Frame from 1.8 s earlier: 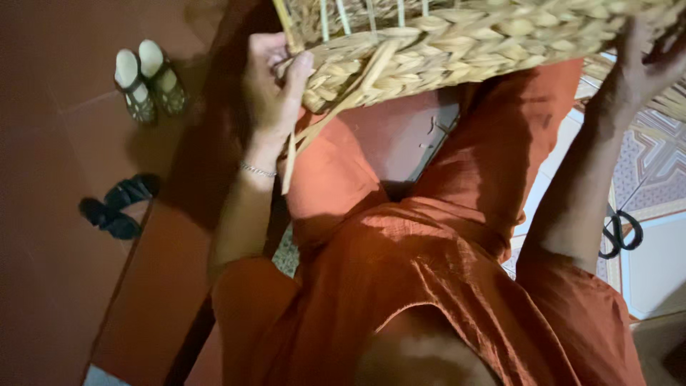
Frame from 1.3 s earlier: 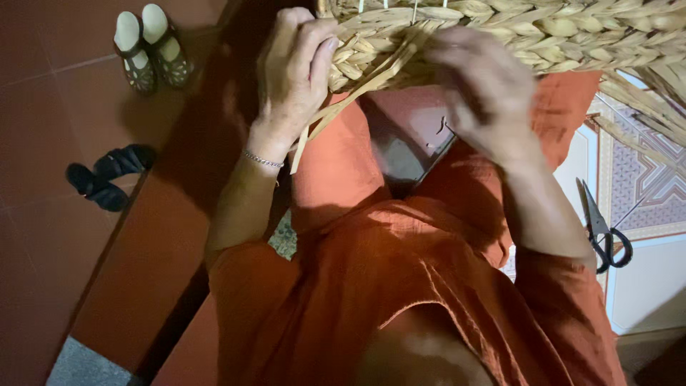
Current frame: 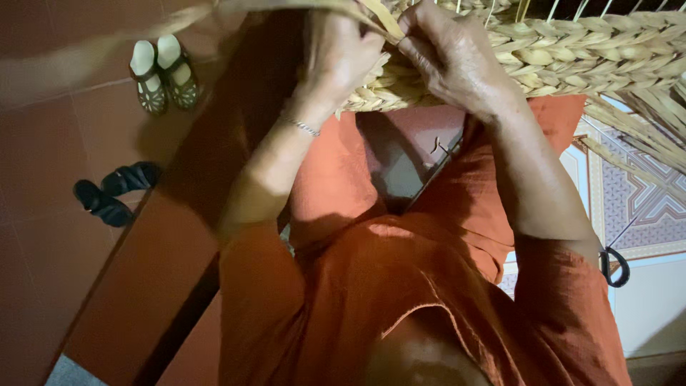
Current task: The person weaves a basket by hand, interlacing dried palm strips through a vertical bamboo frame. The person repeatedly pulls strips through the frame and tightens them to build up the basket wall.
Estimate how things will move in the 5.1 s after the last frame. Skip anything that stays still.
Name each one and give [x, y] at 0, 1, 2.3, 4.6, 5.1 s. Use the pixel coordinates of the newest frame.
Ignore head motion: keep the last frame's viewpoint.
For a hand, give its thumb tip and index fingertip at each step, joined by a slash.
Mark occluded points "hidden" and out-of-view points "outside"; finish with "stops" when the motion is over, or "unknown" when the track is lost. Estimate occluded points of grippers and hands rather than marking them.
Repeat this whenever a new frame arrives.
woven basket with upright ribs: [520, 54] [500, 56] [506, 48] [398, 51] [526, 50]
left hand: [375, 26]/[375, 5] [336, 72]/[323, 68] [355, 34]/[357, 15] [279, 53]/[269, 46] [369, 122]/[376, 103]

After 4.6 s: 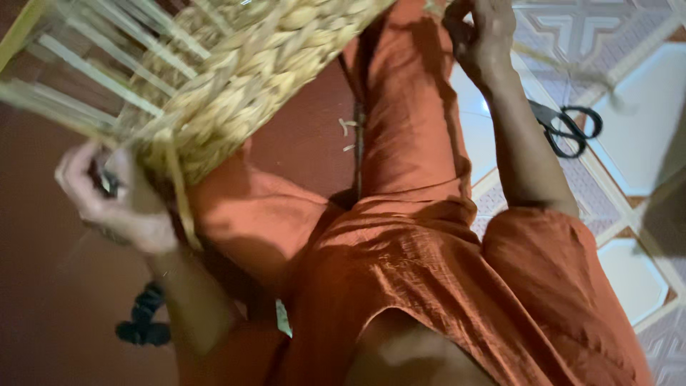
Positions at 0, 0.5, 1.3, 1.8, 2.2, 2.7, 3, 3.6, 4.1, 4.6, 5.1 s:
woven basket with upright ribs: [204, 70] [259, 8] outside outside outside outside outside outside outside outside outside
dried palm strip: hidden [355, 96] [69, 190] [158, 61] [120, 156] [143, 98] [121, 71] [166, 104] [170, 112] [159, 112] [148, 120]
left hand: [110, 144]/[95, 146] [207, 154]/[200, 134] [149, 63]/[128, 59] [162, 62]/[140, 53] [175, 60]/[163, 55] [197, 112]/[171, 100] [107, 93]/[85, 77] [127, 38]/[135, 32] [106, 47]/[107, 33] [45, 118]/[74, 113] [259, 88]/[247, 77]

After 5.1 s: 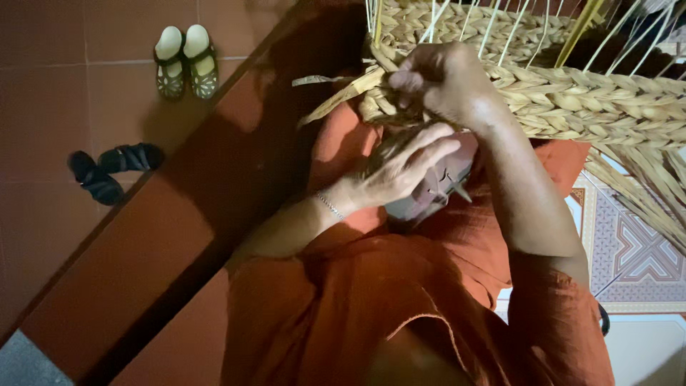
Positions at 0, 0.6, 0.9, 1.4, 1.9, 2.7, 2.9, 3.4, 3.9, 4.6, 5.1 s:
woven basket with upright ribs: [525, 77] [527, 86] [524, 85] [527, 84] [521, 86] [523, 81] [523, 81] [525, 80] [531, 82] [538, 77] [552, 77]
dried palm strip: [345, 94] [332, 78] [269, 99] [353, 32] [372, 55] [378, 33] [381, 37] [385, 29] [386, 32] [418, 32] [446, 32]
left hand: [430, 145]/[437, 136] [384, 80]/[362, 46] [370, 54]/[375, 48] [372, 38]/[373, 36] [361, 20]/[364, 15] [377, 30]/[383, 18] [373, 25]/[388, 27] [377, 20]/[376, 40] [375, 28]/[375, 28] [372, 34]/[370, 13] [384, 18]/[390, 5]
right hand: [401, 75]/[400, 76] [413, 73]/[435, 72] [415, 75]/[435, 73] [412, 82]/[431, 81] [383, 114]/[401, 116] [417, 38]/[405, 21] [419, 32]/[402, 5] [410, 38]/[396, 3] [400, 48]/[403, 32] [428, 46]/[423, 36] [469, 98]/[466, 81]

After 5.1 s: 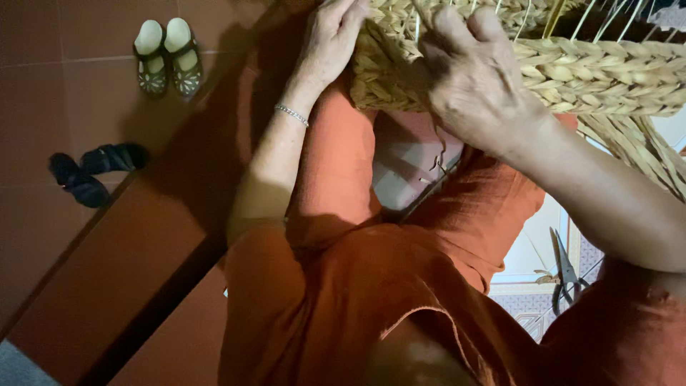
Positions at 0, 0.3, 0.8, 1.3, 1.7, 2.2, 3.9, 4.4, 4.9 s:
woven basket with upright ribs: [531, 59] [521, 67] [507, 67] [520, 69] [551, 72] [521, 69] [430, 77] [445, 75] [533, 94]
dried palm strip: [423, 16] [413, 35] [446, 73] [424, 61] [423, 57] [450, 23] [446, 148] [461, 146] [484, 120]
dried palm strip: hidden hidden hidden hidden hidden hidden hidden [638, 233] [612, 190]
left hand: [361, 3]/outside [370, 5]/[369, 6] [373, 7]/[371, 11] [380, 20]/[387, 17] [376, 45]/[407, 31] [408, 28]/[411, 11] [340, 49]/[342, 38] [354, 46]/[350, 37] [388, 44]/[389, 39]
right hand: [449, 83]/[446, 65] [444, 92]/[437, 73] [502, 119]/[529, 108] [438, 119]/[460, 100] [463, 76]/[446, 60] [463, 17]/[468, 21] [576, 195]/[586, 188] [579, 173]/[592, 167] [672, 134]/[672, 125]

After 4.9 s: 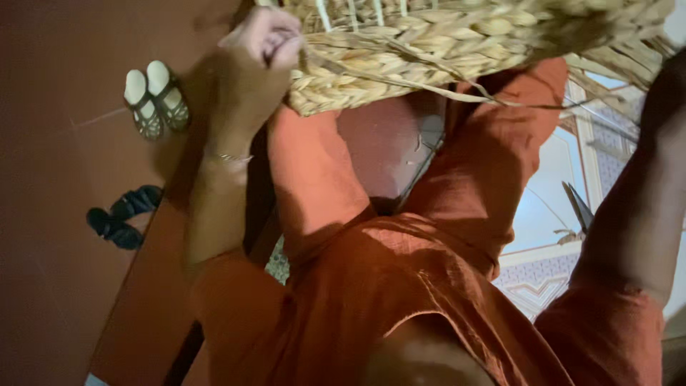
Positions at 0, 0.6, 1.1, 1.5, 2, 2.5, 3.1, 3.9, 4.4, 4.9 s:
woven basket with upright ribs: [461, 43] [458, 17] [475, 9] [476, 12] [478, 12] [453, 31] [492, 18] [447, 32] [466, 28] [469, 32]
dried palm strip: [598, 123] [480, 49] [492, 35] [478, 24] [499, 37] outside [528, 34] outside outside [565, 9]
left hand: [291, 36]/[289, 31] [318, 52]/[309, 54] outside outside [317, 51]/[327, 9] [337, 20]/outside outside [340, 32]/[360, 5] outside [359, 5]/outside
right hand: [658, 39]/[656, 29] [345, 30]/[350, 21] outside [379, 61]/[348, 20] [367, 26]/[354, 8] unknown

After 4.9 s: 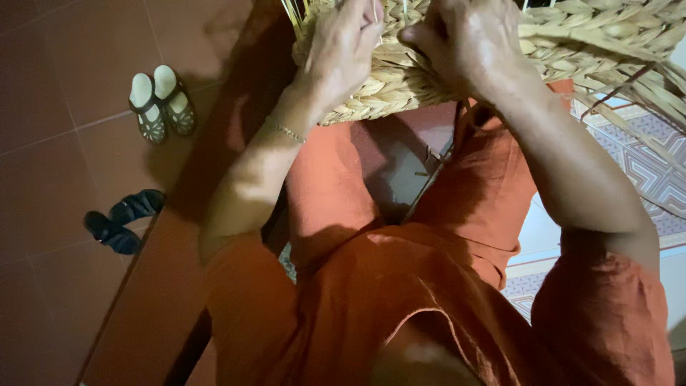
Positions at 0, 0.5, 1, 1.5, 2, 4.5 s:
woven basket with upright ribs: [482, 51] [480, 45] [471, 45] [477, 53] [463, 55] [452, 67]
dried palm strip: [573, 34] [535, 16] [559, 22] [504, 62] [412, 42] [582, 78]
left hand: [377, 22]/[370, 16] [381, 8]/[381, 7] [371, 48]/[401, 5] [401, 26]/[401, 8] [385, 43]/[386, 39] [401, 18]/outside
right hand: [408, 35]/[435, 25] [443, 61]/[447, 53] [436, 50]/[426, 27] unknown

